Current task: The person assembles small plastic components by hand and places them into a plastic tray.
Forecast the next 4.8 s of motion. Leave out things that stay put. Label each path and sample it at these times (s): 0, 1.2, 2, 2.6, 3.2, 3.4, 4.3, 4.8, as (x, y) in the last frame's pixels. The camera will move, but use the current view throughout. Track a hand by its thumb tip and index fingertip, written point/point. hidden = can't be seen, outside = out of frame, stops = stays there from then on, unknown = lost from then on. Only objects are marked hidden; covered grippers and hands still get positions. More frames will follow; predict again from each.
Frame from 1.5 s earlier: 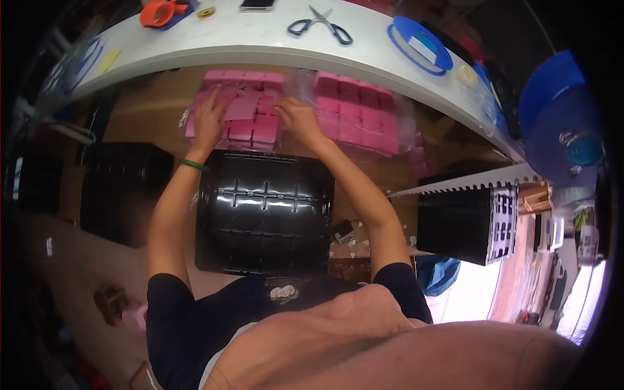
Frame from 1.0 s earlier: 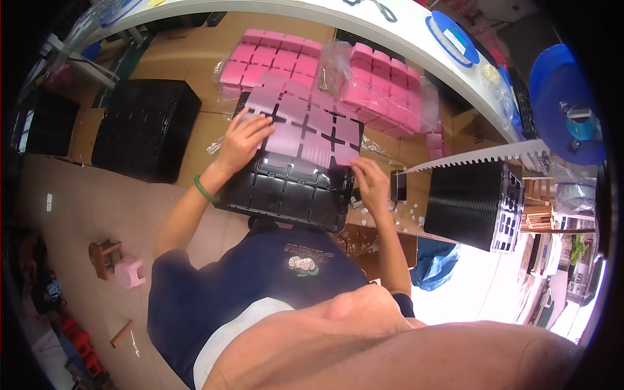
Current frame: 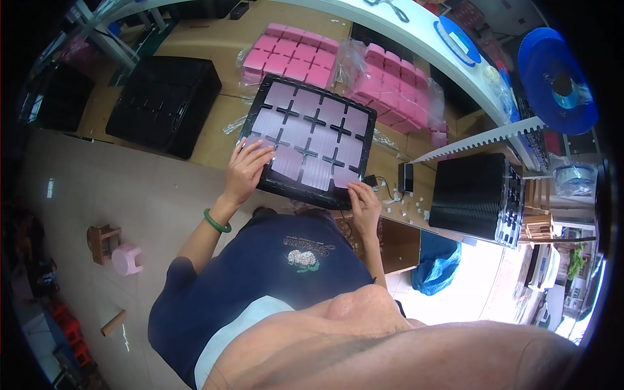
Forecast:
pink slotted foam sheet: (312, 135) (307, 137) (307, 140) (306, 142) (302, 147) stops
left hand: (262, 162)/(273, 153) (298, 184)/(309, 175) (249, 161)/(247, 144) (251, 159)/(241, 131) (276, 93)/(256, 78) (278, 97)/(264, 78) stops
right hand: (352, 191)/(351, 187) (347, 197)/(342, 188) (347, 190)/(371, 176) (354, 188)/(375, 171) (358, 122)/(379, 117) (358, 120)/(373, 113) stops

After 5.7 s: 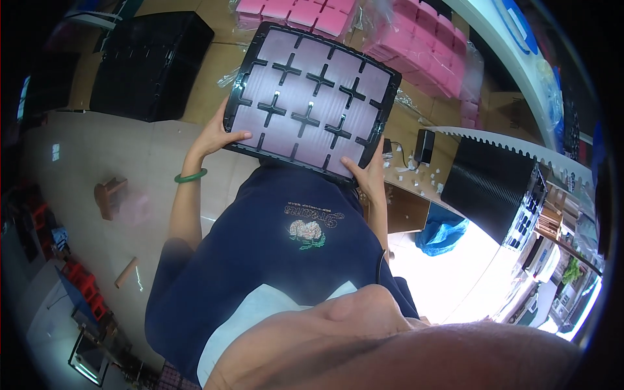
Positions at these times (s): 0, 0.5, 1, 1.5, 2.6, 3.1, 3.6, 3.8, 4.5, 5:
pink slotted foam sheet: (312, 101) (311, 100) (310, 98) (205, 76) hidden hidden hidden hidden hidden hidden
black plastic tray: (312, 101) (311, 100) (311, 98) (226, 62) (137, 61) (134, 65) (138, 61) stops
white notched adhesive tab strip: (507, 142) (507, 142) (507, 142) (507, 142) (507, 142) (507, 142) (501, 94) (488, 104) (477, 139) (467, 133)
left hand: (248, 135)/(234, 95) (246, 137)/(236, 99) (242, 133)/(228, 100) (115, 118)/(118, 101) (163, 85)/(163, 80) (179, 83)/(171, 70) (364, 141)/(366, 121) (358, 133)/(358, 127) (321, 139)/(321, 137) (308, 141)/(307, 139)
right hand: (343, 163)/(380, 135) (342, 164)/(381, 129) (357, 168)/(389, 137) (374, 150)/(404, 129) (390, 157)/(409, 142) (429, 138)/(452, 139) (399, 114)/(394, 107) (372, 125)/(374, 109) (355, 163)/(357, 161) (341, 156)/(343, 154)

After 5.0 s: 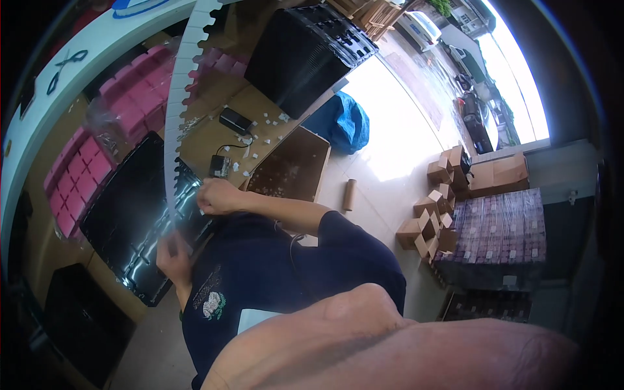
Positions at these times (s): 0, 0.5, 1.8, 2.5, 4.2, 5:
white notched adhesive tab strip: (181, 97) (179, 88) (185, 89) (190, 93) (156, 213) (161, 179)
left hand: (176, 237)/(174, 237) (174, 236)/(172, 237) (180, 234)/(178, 234) (186, 235)/(185, 236) (192, 280)/(189, 284) (189, 267)/(184, 267)
right hand: (204, 211)/(204, 208) (201, 209)/(201, 206) (208, 203)/(209, 202) (240, 189)/(235, 183) (144, 266)/(145, 263) (250, 185)/(247, 178)

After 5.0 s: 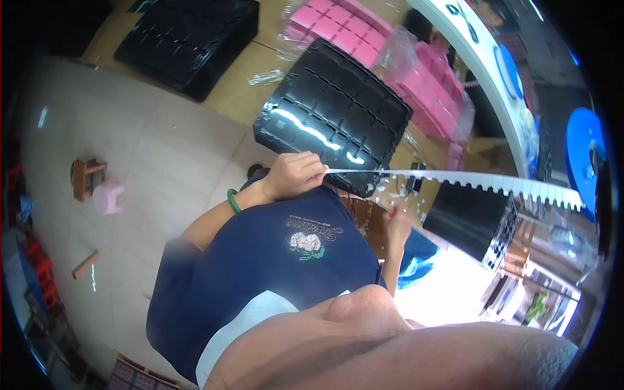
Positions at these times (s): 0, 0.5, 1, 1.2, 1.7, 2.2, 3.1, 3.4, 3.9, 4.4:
white notched adhesive tab strip: (458, 178) (468, 173) (475, 173) (475, 169) (476, 172) (474, 175) (476, 180) (470, 160) (471, 172) (469, 166)
small white adhesive tab: hidden (370, 171) (389, 113) (389, 114) (395, 120) hidden hidden hidden hidden hidden
small white adhesive tab: hidden hidden hidden hidden hidden hidden hidden (378, 157) (325, 63) (325, 64)
left hand: (321, 174)/(324, 170) (332, 165)/(329, 166) (330, 166)/(332, 164) (332, 163)/(334, 160) (334, 162)/(335, 162) (332, 168)/(334, 166) (337, 171)/(334, 170) (327, 149)/(325, 149) (331, 162)/(327, 164) (330, 158)/(323, 160)
right hand: (381, 211)/(385, 207) (372, 176)/(372, 170) (394, 112)/(397, 110) (394, 111)/(395, 111) (401, 122)/(399, 122) (366, 192)/(362, 182) (378, 181)/(378, 176) (381, 160)/(379, 159) (331, 63)/(331, 62) (326, 64)/(327, 63)

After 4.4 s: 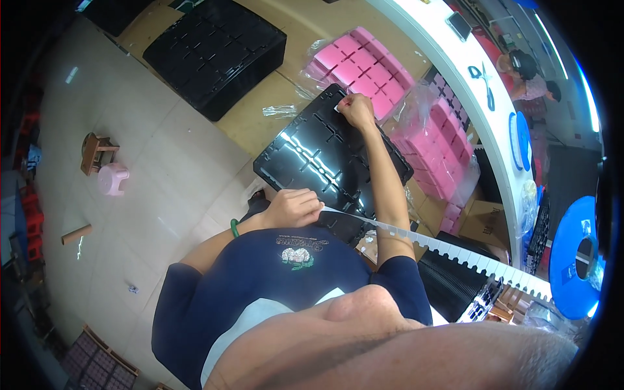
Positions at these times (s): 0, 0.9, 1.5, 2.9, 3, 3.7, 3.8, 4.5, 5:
pink slotted foam sheet: hidden (361, 71) (361, 71) (377, 104) (372, 124) (342, 160) stops
white notched adhesive tab strip: (444, 249) (488, 247) stops
left hand: (319, 208)/(312, 209) (357, 247)/(372, 232) (325, 176)/(327, 169) (353, 86)/(353, 87) (336, 111)/(338, 113) (290, 159)/(293, 160) (290, 160)/(294, 161) (273, 158)/(273, 146) (279, 162)/(276, 138)
right hand: (339, 109)/(340, 108) (382, 270)/(380, 271) (366, 113)/(371, 108) (419, 164)/(420, 156) (408, 188)/(409, 180) (353, 231)/(353, 225) (352, 231)/(351, 225) (347, 233)/(353, 226) (348, 224)/(375, 214)

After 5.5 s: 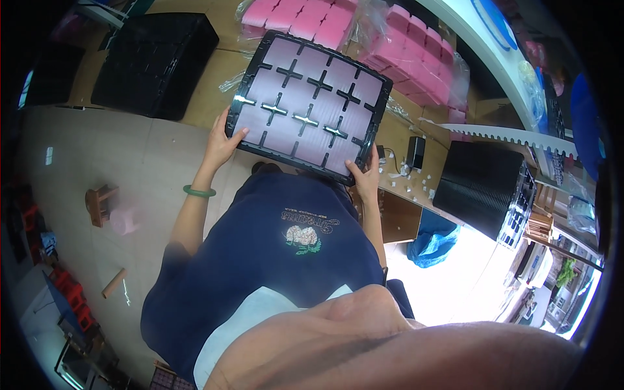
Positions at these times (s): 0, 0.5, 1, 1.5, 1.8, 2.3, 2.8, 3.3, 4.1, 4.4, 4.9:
black plastic tray: (310, 105) (311, 105) (309, 107) (309, 108) (310, 108) (308, 107) (310, 106) (312, 105) outside (143, 55) (138, 65)
left hand: (247, 129)/(232, 107) (247, 130)/(232, 108) (248, 109)/(235, 88) (286, 58)/(271, 39) (285, 53)/(270, 36) (256, 69)/(239, 64) (288, 47)/(267, 42) (252, 87)/(248, 85) (125, 37)/(125, 16) (178, 67)/(181, 60) (179, 86)/(172, 72)
right hand: (348, 164)/(373, 143) (348, 165)/(372, 144) (373, 138)/(393, 128) (367, 90)/(388, 86) (366, 89)/(387, 83) (380, 104)/(394, 102) (368, 84)/(380, 82) (382, 118)/(396, 114) (383, 132)/(395, 125) (389, 133)/(397, 124) (447, 135)/(468, 148)

